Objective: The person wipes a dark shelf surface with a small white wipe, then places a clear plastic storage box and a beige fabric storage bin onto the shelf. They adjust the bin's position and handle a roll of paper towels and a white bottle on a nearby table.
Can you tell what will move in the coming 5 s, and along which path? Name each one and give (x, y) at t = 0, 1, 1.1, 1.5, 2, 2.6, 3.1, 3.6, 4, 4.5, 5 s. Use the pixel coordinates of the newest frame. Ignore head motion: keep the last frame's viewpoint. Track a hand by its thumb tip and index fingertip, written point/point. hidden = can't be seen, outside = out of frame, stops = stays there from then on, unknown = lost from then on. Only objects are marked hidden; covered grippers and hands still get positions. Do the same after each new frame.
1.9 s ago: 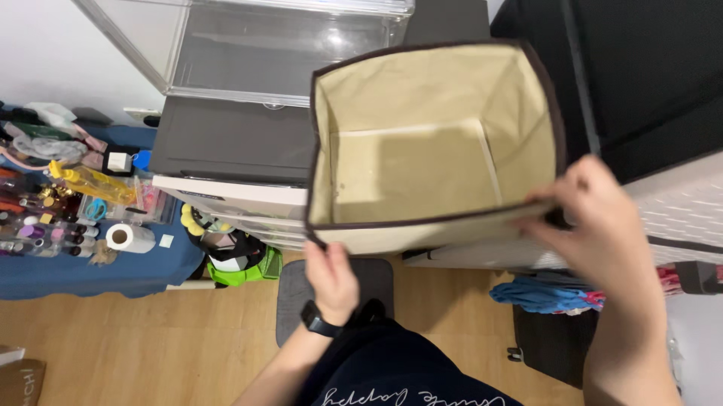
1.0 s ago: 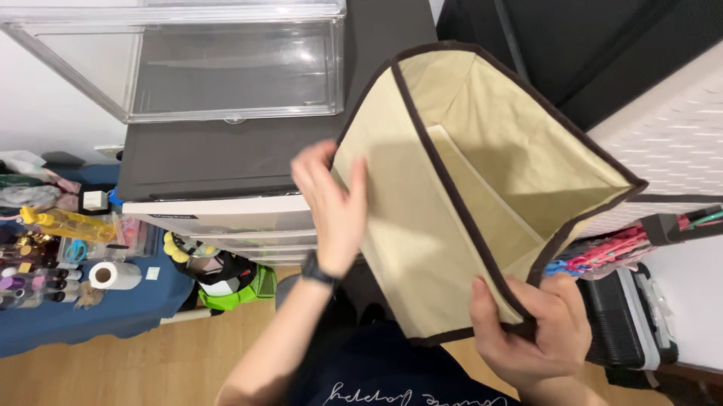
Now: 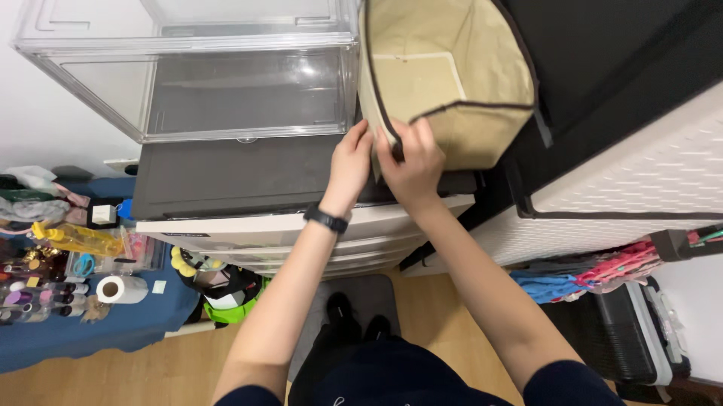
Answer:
beige fabric storage bin: (446, 81) (433, 50) (438, 46) (429, 44) (433, 40) (431, 37) (435, 39) (440, 30) (438, 41) (478, 114) (438, 206)
left hand: (367, 133)/(365, 120) (388, 134)/(376, 125) (395, 131)/(382, 114) (393, 95)/(394, 90) (397, 97)/(400, 95) (400, 99)/(403, 88) (409, 97)/(411, 88) (424, 111)/(428, 96) (389, 128)/(384, 121) (326, 126)/(341, 134) (275, 175)/(310, 174)
right hand: (378, 131)/(387, 120) (423, 110)/(451, 69) (429, 111)/(481, 60) (434, 127)/(492, 90) (450, 119)/(508, 69) (501, 50)/(494, 44) (469, 63)/(471, 62) (429, 74)/(420, 82) (376, 95)/(392, 86) (471, 180)/(496, 181) (579, 302)/(526, 282)

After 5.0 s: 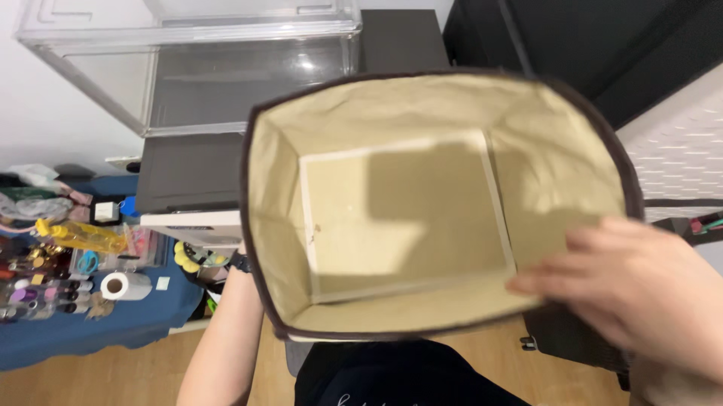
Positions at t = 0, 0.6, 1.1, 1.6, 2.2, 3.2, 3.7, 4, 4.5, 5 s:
beige fabric storage bin: (435, 205) (430, 173) (447, 107) (436, 63) (436, 29) (442, 16) (441, 24) (439, 26) (430, 17) (430, 17)
clear plastic storage box: (215, 59) (215, 59) (215, 59) (215, 59) (215, 59) (215, 59) (215, 59) (215, 59) (215, 59) (258, 60)
left hand: (275, 176)/(309, 175) (329, 219)/(366, 207) (357, 175)/(374, 162) (390, 156)/(364, 123) (394, 135)/(389, 94) (427, 110)/(407, 67) (421, 155)/(395, 112) (404, 169)/(378, 132) (169, 160)/(100, 142) (173, 165)/(161, 158)
right hand: (574, 298)/(521, 279) (534, 151)/(530, 124) (473, 208)/(495, 182) (471, 144)/(482, 116) (483, 129)/(503, 81) (480, 83)/(497, 63) (463, 94)/(480, 73) (456, 90)/(474, 70) (405, 126)/(435, 100) (363, 157)/(384, 131)

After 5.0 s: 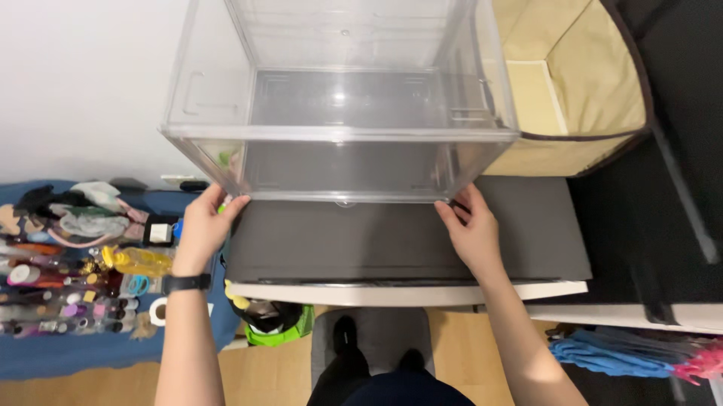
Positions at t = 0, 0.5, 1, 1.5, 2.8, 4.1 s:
beige fabric storage bin: (559, 88) (559, 88) (559, 88) (559, 88) (554, 107) (536, 118)
clear plastic storage box: (342, 104) (357, 98) (357, 95) (359, 93) (315, 98) (317, 99)
left hand: (245, 200)/(233, 191) (250, 187)/(241, 172) (251, 185)/(242, 178) (251, 184)/(243, 172) (259, 187)/(238, 162) (263, 192)/(224, 157)
right hand: (439, 204)/(458, 177) (435, 198)/(462, 169) (435, 191)/(461, 161) (433, 188)/(459, 163) (548, 171)/(571, 152) (527, 204)/(559, 192)

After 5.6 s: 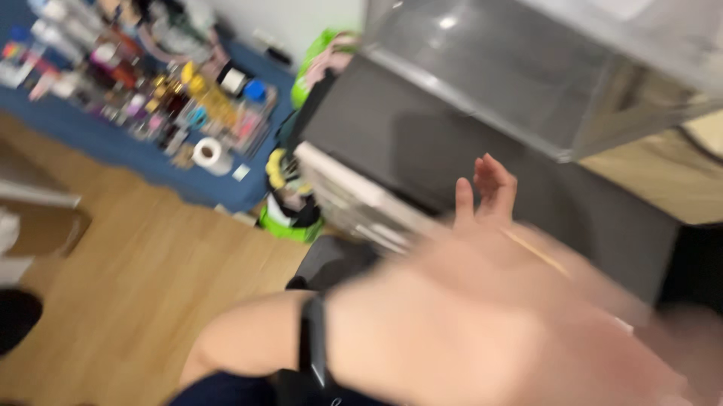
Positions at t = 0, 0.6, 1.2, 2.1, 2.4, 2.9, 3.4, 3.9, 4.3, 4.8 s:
clear plastic storage box: (537, 62) (537, 62) (537, 62) (537, 62) (537, 62) (537, 62) (537, 62) (537, 62) (469, 18) (468, 30)
small white square pad: (241, 171) (241, 171) (241, 171) (267, 145) (271, 153) (257, 159) (310, 158) (534, 152) (532, 130) (527, 117)
left hand: (488, 318)/(510, 299) outside/(158, 391) (95, 132)/(98, 148) (208, 134)/(209, 121) (222, 130)/(221, 116) (232, 130)/(235, 128) (282, 118)/(279, 118) outside outside outside
right hand: (460, 184)/(484, 164) (230, 198)/(227, 181) (210, 154)/(219, 157) (250, 133)/(268, 128) (256, 139)/(267, 143) (239, 150)/(244, 156) (291, 146)/(291, 150) (529, 151)/(542, 155) (534, 134)/(540, 129) (526, 117)/(534, 118)

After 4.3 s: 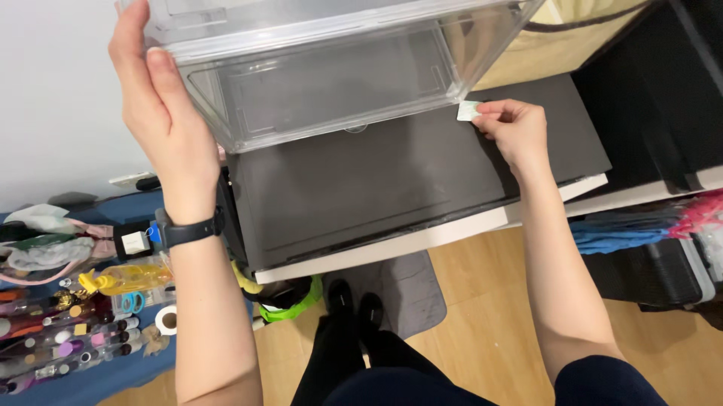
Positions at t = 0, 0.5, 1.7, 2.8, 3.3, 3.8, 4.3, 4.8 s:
clear plastic storage box: (333, 56) (339, 62) (336, 60) (341, 60) (348, 59) stops
small white square pad: (468, 111) (455, 104) (437, 89) stops
left hand: (155, 56)/(140, 17) (162, 48)/(152, 12) (151, 52)/(141, 17) (161, 50)/(155, 25) (165, 49)/(161, 25) stops
right hand: (478, 118)/(479, 110) (461, 112)/(468, 107) (441, 128)/(445, 110) (453, 128)/(457, 106) (449, 130)/(450, 108) (436, 131)/(445, 111) (427, 130)/(444, 114) (429, 128)/(441, 113)

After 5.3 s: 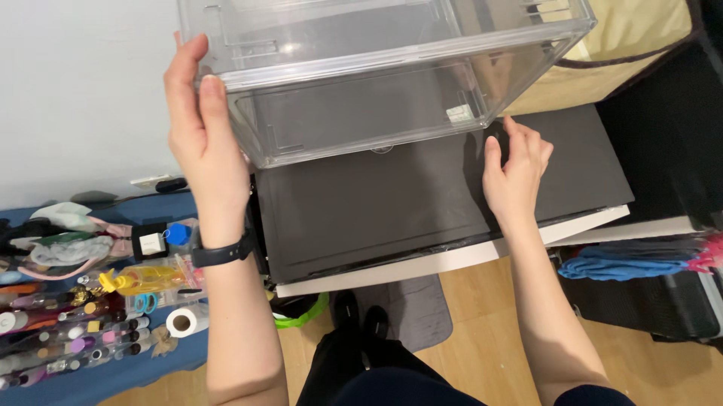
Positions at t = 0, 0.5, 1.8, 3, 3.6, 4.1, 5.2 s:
clear plastic storage box: (373, 73) (389, 71) hidden hidden hidden hidden hidden
white paper roll: (186, 321) (186, 321) (186, 321) (189, 330) (148, 352) (135, 388) (130, 405)
left hand: (212, 85)/(195, 45) (223, 108)/(167, 77) (227, 335)/(212, 322) (171, 351)/(175, 342) (135, 360)/(150, 341) (72, 379)/(99, 363) (106, 382)/(113, 386)
right hand: (490, 141)/(506, 118) (485, 153)/(489, 155) (236, 336)/(240, 335) (222, 285)/(210, 293) (205, 384)/(178, 384) (215, 386)/(227, 376) (190, 355)/(195, 351)

